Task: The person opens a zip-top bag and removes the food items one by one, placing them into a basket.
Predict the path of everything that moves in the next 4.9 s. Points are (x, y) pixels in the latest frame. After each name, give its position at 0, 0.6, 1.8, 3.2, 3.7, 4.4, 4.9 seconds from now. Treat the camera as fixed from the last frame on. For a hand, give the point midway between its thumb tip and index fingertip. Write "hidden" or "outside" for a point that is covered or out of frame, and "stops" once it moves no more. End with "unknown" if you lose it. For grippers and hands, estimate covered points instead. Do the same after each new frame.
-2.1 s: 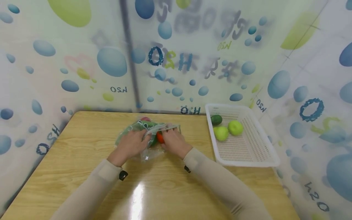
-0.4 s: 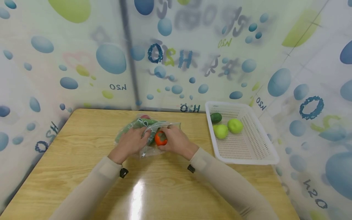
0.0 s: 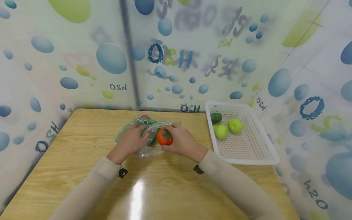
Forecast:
orange-red persimmon: (165, 137) (190, 132) (241, 136) (243, 131) stops
left hand: (146, 129) (142, 124) (137, 123) (141, 134) (139, 135) (137, 133) (136, 133)
right hand: (160, 138) (184, 133) (239, 139) (207, 128) (165, 136) (154, 137) (150, 139)

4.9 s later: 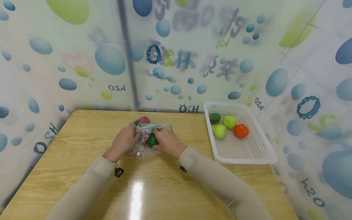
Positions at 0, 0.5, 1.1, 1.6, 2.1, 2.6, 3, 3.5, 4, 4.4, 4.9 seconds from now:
dark green avocado: (153, 140) (153, 141) (155, 141) (158, 138) (166, 133) (188, 123) (217, 119) (232, 130) (229, 134) (231, 137) (231, 137)
left hand: (135, 133) (135, 134) (135, 135) (135, 135) (135, 135) (136, 136) (135, 138) stops
right hand: (149, 140) (148, 141) (150, 141) (153, 139) (161, 134) (183, 124) (212, 120) (229, 130) (227, 132) (224, 127) (214, 122)

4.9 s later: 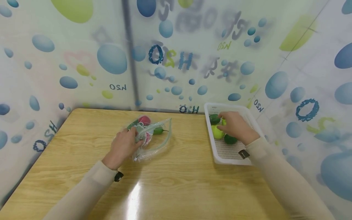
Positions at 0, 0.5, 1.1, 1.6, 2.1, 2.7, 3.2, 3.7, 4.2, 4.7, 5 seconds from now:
red apple: (146, 137) (146, 137) (146, 137) (146, 137) (150, 136) (152, 135) (153, 135) (154, 135) (162, 134) (188, 129) (216, 129)
left hand: (137, 140) (136, 141) (134, 142) (131, 138) (130, 135) (136, 138) (139, 138) (137, 139) (135, 140) stops
right hand: (215, 123) (196, 124) (165, 134) (150, 139) (144, 139) (147, 136) (149, 134) (149, 135) (157, 135) (183, 130) (211, 129)

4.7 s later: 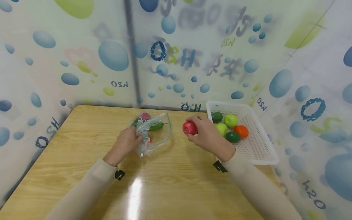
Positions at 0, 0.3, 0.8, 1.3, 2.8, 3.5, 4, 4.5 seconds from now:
red apple: (190, 128) (219, 128) (248, 141) (245, 147) (239, 149) stops
left hand: (135, 137) (134, 137) (135, 138) (134, 138) (135, 137) (136, 137) (138, 136) (145, 128)
right hand: (184, 128) (213, 128) (245, 141) (245, 143) (153, 136) (144, 140) (143, 138) (145, 140)

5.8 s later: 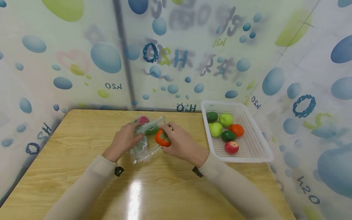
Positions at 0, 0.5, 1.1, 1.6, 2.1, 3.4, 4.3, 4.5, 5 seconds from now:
orange-red persimmon: (163, 137) (193, 129) (217, 133) (221, 142) (221, 147) stops
long green pepper: (152, 131) (152, 131) (152, 131) (152, 131) (152, 131) (152, 131) (152, 131) (152, 131) (141, 133)
right hand: (158, 138) (187, 129) (212, 133) (218, 145) (217, 141) (149, 136) (149, 131) (149, 132) (140, 137)

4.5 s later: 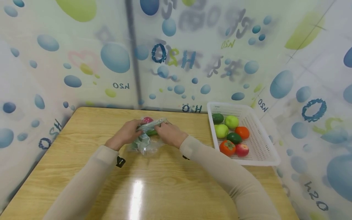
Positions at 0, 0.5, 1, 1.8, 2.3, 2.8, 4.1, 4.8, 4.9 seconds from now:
long green pepper: (152, 132) (151, 131) (151, 130) (154, 129) hidden hidden (180, 119) (226, 130) (226, 131)
left hand: (142, 127) (141, 128) (137, 128) (142, 128) (140, 127) (143, 129) (133, 130) (141, 125) (142, 125)
right hand: (155, 131) (147, 136) (149, 134) (152, 133) (151, 133) (151, 134) (181, 118) (226, 135) (225, 136)

